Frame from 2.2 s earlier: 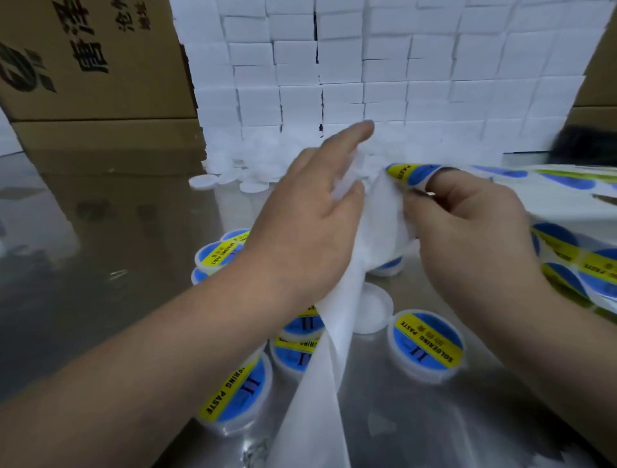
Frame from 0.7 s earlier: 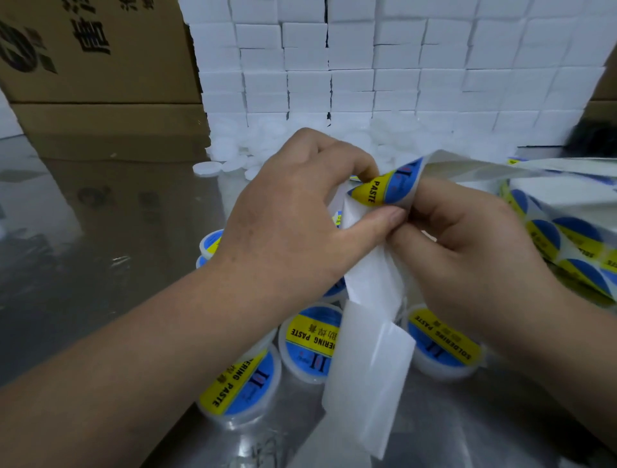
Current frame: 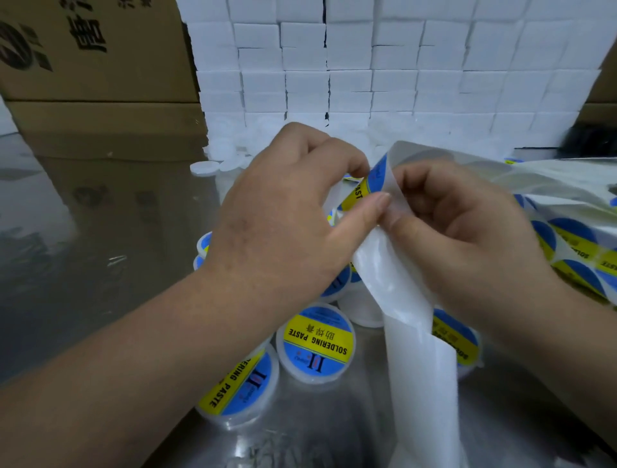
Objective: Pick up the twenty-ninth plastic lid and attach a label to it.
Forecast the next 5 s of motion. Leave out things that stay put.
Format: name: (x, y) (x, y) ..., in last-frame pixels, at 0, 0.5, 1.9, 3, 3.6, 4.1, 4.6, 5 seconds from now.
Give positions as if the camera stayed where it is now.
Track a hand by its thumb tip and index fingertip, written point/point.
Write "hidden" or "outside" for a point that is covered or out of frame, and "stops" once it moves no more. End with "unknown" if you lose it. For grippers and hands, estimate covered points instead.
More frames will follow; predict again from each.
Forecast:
round white plastic lid: (335, 198) (336, 199) (278, 162) (319, 169) (341, 194) (342, 197) (342, 198) (344, 189)
round blue and yellow label: (366, 187) (359, 197) (364, 158) (340, 203) (345, 200) (345, 199) (345, 202) (347, 193)
left hand: (384, 186)/(367, 166) (398, 206)/(401, 179) (348, 128)/(310, 161) (325, 152)/(347, 122) (353, 172)/(375, 149) (363, 176)/(377, 151) (364, 181)/(386, 155) (363, 167)/(382, 119)
right hand: (373, 202)/(360, 193) (376, 209)/(356, 207) (407, 215)/(367, 224) (358, 212)/(350, 221) (361, 203)/(348, 204) (361, 199)/(356, 224) (361, 205)/(359, 228) (355, 199)/(357, 222)

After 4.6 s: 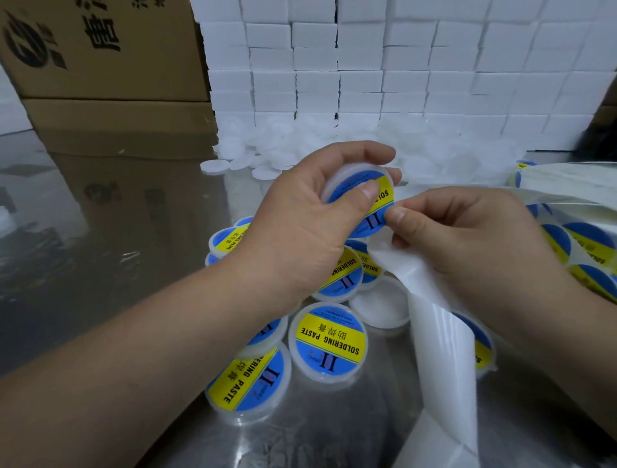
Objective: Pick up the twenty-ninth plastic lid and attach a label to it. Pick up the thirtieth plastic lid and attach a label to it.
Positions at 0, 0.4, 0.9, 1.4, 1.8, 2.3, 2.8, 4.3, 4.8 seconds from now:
white label backing strip: (413, 275) (412, 273) (401, 279) (381, 250) (361, 240) (328, 249) (371, 251) hidden (428, 265)
round white plastic lid: (357, 199) (361, 189) (364, 213) (322, 228) hidden hidden hidden hidden (322, 254)
round blue and yellow label: (360, 203) (363, 193) (364, 213) (324, 228) hidden hidden hidden hidden (322, 252)
round blue and yellow label: hidden hidden hidden hidden hidden (402, 155) (430, 160) hidden (428, 210)
left hand: (379, 181)/(403, 156) (380, 168)/(403, 120) (384, 165)/(400, 177) (319, 187)/(315, 188) (379, 158)/(384, 203) (347, 159)/(357, 155) (396, 198)/(395, 205) unknown
right hand: (375, 205)/(373, 229) (371, 199)/(372, 222) (368, 218)/(380, 238) (396, 226)/(379, 178) (381, 233)/(364, 183) (495, 118)/(437, 169) (485, 125)/(464, 136) unknown

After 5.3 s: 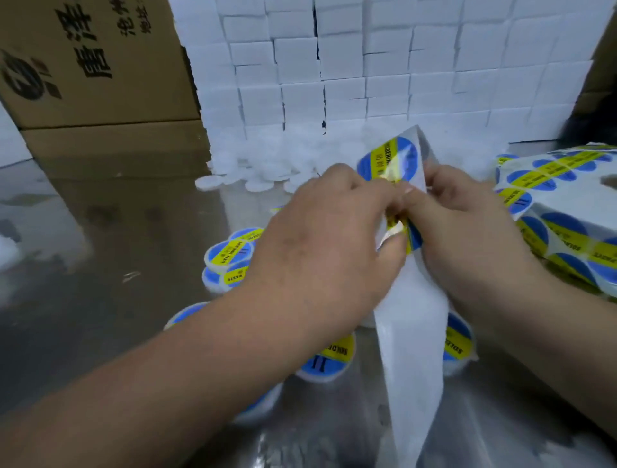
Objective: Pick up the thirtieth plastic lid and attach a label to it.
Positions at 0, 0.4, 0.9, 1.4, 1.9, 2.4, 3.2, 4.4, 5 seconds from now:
white label backing strip: (410, 294) (392, 278) (381, 277) (397, 249) (399, 258) (410, 262) (394, 271) (396, 275) (398, 281)
round white plastic lid: hidden (335, 223) (326, 224) (310, 211) (292, 197) (269, 170) (326, 213) (337, 217) (333, 203)
round blue and yellow label: (403, 232) (364, 202) (356, 211) (318, 153) (368, 201) (370, 184) (331, 217) (339, 221) (335, 207)
round blue and yellow label: (388, 161) (356, 162) (342, 182) (378, 133) (344, 173) (356, 153) hidden hidden hidden
left hand: (408, 226)/(415, 197) (377, 216)/(375, 175) (379, 225)/(374, 198) (297, 143)/(299, 182) (366, 203)/(320, 188) (274, 141)/(270, 110) (348, 195)/(354, 175) (355, 211)/(370, 185) (358, 192)/(374, 139)
right hand: (385, 177)/(376, 183) (360, 224)/(384, 161) (369, 216)/(359, 162) (407, 202)/(395, 130) (397, 186)/(368, 220) (385, 183)/(380, 204) (351, 222)/(340, 229) (352, 216)/(346, 231) (345, 211)/(356, 240)

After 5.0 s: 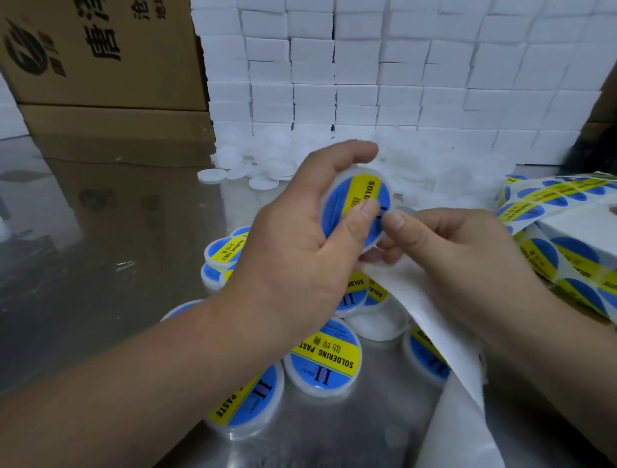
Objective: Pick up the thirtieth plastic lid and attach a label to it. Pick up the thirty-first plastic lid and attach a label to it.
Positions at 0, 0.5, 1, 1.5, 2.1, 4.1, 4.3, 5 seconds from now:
white label backing strip: (415, 294) (403, 301) (408, 294) (401, 269) (368, 263) (402, 245) (399, 253) (395, 291)
round white plastic lid: (357, 207) (357, 232) (350, 243) (309, 244) hidden (272, 243) stops
round white plastic lid: hidden hidden hidden hidden hidden hidden (322, 130) (349, 215)
round blue and yellow label: (356, 211) (357, 232) (351, 243) (311, 243) hidden (272, 241) stops
round blue and yellow label: hidden hidden hidden (372, 162) (360, 153) (409, 166) (402, 165) (379, 208)
left hand: (383, 198)/(411, 144) (372, 187)/(404, 181) (372, 199)/(397, 210) (311, 188)/(313, 227) (350, 166)/(360, 159) (365, 116)/(366, 127) (311, 101)/(328, 112) (409, 222)/(392, 198)
right hand: (367, 217)/(371, 248) (341, 254)/(344, 252) (377, 236)/(357, 247) (407, 231)/(376, 187) (366, 267)/(359, 214) (409, 201)/(402, 196) (411, 192)/(395, 204) (386, 225)/(365, 222)

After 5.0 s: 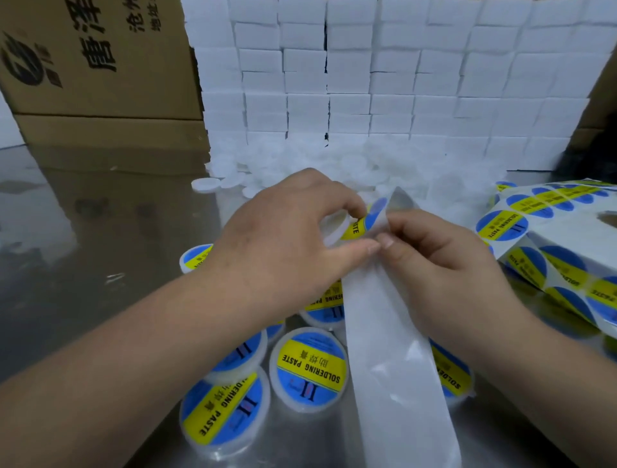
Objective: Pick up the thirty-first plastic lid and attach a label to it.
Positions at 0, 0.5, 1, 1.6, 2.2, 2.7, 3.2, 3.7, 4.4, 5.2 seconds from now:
white label backing strip: (381, 304) (379, 312) (386, 289) (397, 287) (412, 288) (403, 289) (393, 305) (399, 305) (403, 307) (397, 318)
round white plastic lid: (335, 228) (332, 240) (312, 221) (284, 193) (296, 200) (277, 176) (322, 218) (331, 222) (337, 226) (355, 243)
round blue and yellow label: (364, 221) (361, 230) (305, 156) (342, 179) (370, 213) (358, 206) (331, 222) (335, 226) (339, 229) (355, 243)
left hand: (394, 235)/(378, 211) (386, 250)/(372, 224) (294, 136)/(293, 172) (334, 173)/(312, 192) (372, 218)/(331, 181) (279, 131)/(301, 118) (316, 175)/(360, 179) (360, 220)/(371, 182) (361, 219)/(384, 197) (359, 200)/(366, 235)
right hand: (372, 237)/(350, 235) (368, 240)/(345, 237) (383, 222)/(398, 176) (428, 212)/(392, 181) (395, 209)/(379, 233) (379, 209)/(383, 243) (369, 241)/(344, 231) (372, 238)/(345, 238) (364, 230)/(356, 254) (361, 240)/(352, 262)

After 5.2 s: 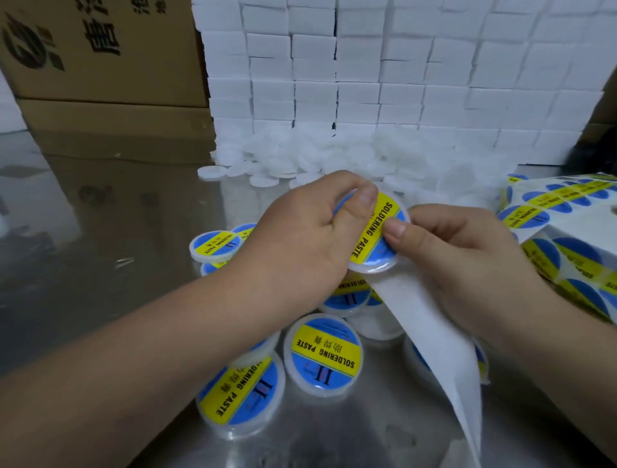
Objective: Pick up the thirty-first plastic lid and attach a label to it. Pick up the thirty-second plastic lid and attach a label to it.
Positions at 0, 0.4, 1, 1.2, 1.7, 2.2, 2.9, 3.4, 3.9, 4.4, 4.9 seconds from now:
white label backing strip: (415, 304) (405, 274) (397, 278) (350, 250) (424, 288) (415, 259) (409, 280) (407, 298) (406, 287) (397, 283) (408, 279)
round white plastic lid: (372, 230) (318, 233) (316, 246) stops
round white plastic lid: hidden hidden hidden hidden hidden hidden hidden (358, 202) (288, 172) (324, 206) (276, 170)
round blue and yellow label: (372, 229) (320, 233) (316, 245) stops
round blue and yellow label: hidden hidden hidden hidden (424, 183) (429, 165) (406, 178) (374, 202) (348, 163) (367, 193) (334, 142)
left hand: (379, 184)/(385, 221) (320, 203)/(318, 190) (353, 179)/(370, 165) (349, 175)/(366, 168) (371, 200)/(395, 205) (297, 177)/(304, 167) (315, 92)/(324, 99) (411, 193)/(409, 190) (332, 152)/(331, 170) (381, 201)/(376, 192) (316, 140)/(311, 173)
right hand: (380, 225)/(368, 248) (415, 245)/(374, 209) (443, 227)/(395, 180) (465, 169)/(424, 201) (423, 216)/(402, 162) (429, 193)/(443, 107) (401, 197)/(387, 190) (392, 223)/(370, 206) (402, 220)/(395, 172) (398, 231)/(393, 143) (430, 210)/(432, 127)

